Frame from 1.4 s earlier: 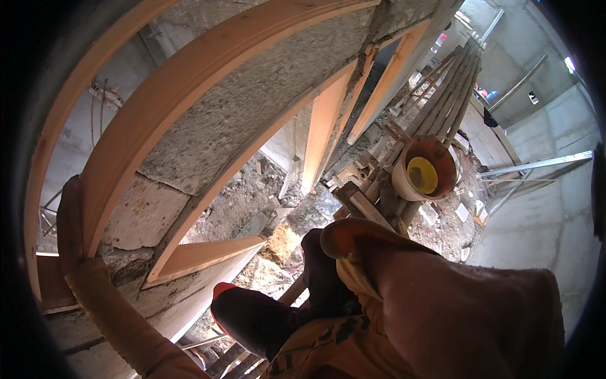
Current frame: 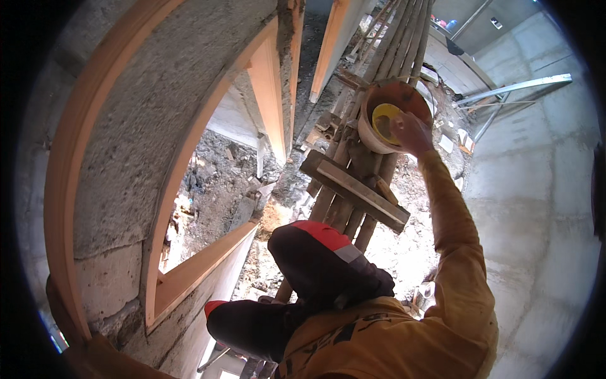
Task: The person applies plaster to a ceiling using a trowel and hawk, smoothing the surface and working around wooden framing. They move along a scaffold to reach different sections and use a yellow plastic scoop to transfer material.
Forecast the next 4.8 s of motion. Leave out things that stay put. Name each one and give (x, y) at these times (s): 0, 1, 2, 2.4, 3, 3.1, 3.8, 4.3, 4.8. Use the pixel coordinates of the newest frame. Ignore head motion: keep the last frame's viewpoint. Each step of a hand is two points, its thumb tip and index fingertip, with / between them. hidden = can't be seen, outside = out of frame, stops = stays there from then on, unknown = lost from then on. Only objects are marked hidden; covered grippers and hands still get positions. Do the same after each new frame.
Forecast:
yellow plastic bowl: (387, 123) (387, 116) (230, 18) (383, 10) outside outside (130, 221) (146, 256) (261, 166)
left hand: (53, 269)/(60, 263) (54, 291)/(62, 286) (52, 275)/(59, 271) (51, 283)/(58, 274) (49, 282)/(57, 270) (49, 282)/(57, 270) (52, 272)/(56, 266) (51, 272)/(55, 262) (66, 282)/(60, 266)
right hand: (394, 124)/(394, 121) (396, 122)/(398, 119) (280, 25)/(282, 9) (417, 18)/(417, 10) outside (386, 4)/outside (168, 232)/(151, 212) (187, 274)/(161, 252) (307, 194)/(302, 174)

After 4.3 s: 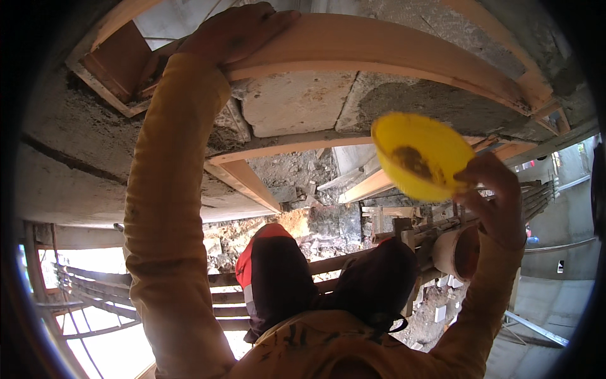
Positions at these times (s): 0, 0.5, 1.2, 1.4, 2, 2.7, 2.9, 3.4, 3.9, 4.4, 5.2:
yellow plastic bowl: (422, 157) (450, 198) (465, 241) (466, 250) (454, 257) (467, 241) (490, 232) hidden hidden hidden hidden
left hand: (287, 14)/(271, 19) (253, 35)/(261, 25) (273, 24)/(255, 34) (260, 23)/(247, 30) (226, 15)/(225, 25) (263, 27)/(246, 32) (265, 47)/(250, 39) unknown
right hand: (458, 198)/(464, 178) (453, 233)/(461, 223) (459, 250)/(463, 250) (461, 255)/(466, 259) (451, 259)/(455, 261) (455, 247)/(458, 248) (477, 247)/(479, 246) unknown

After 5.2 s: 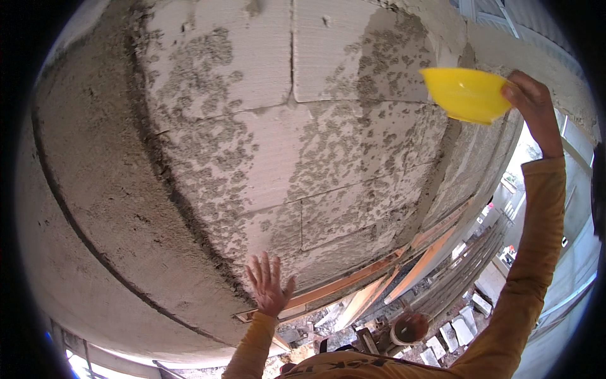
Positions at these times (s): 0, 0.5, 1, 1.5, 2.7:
yellow plastic bowl: (468, 94) (397, 20) (315, 20) (397, 138) (361, 241)
left hand: (292, 278)/(275, 256) (258, 361)/(239, 351) (242, 371)/(226, 368) outside (260, 342)/(246, 332)
right hand: (505, 88)/(503, 88) (434, 4)/(438, 13) outside (448, 142)/(457, 146) (381, 247)/(386, 241)

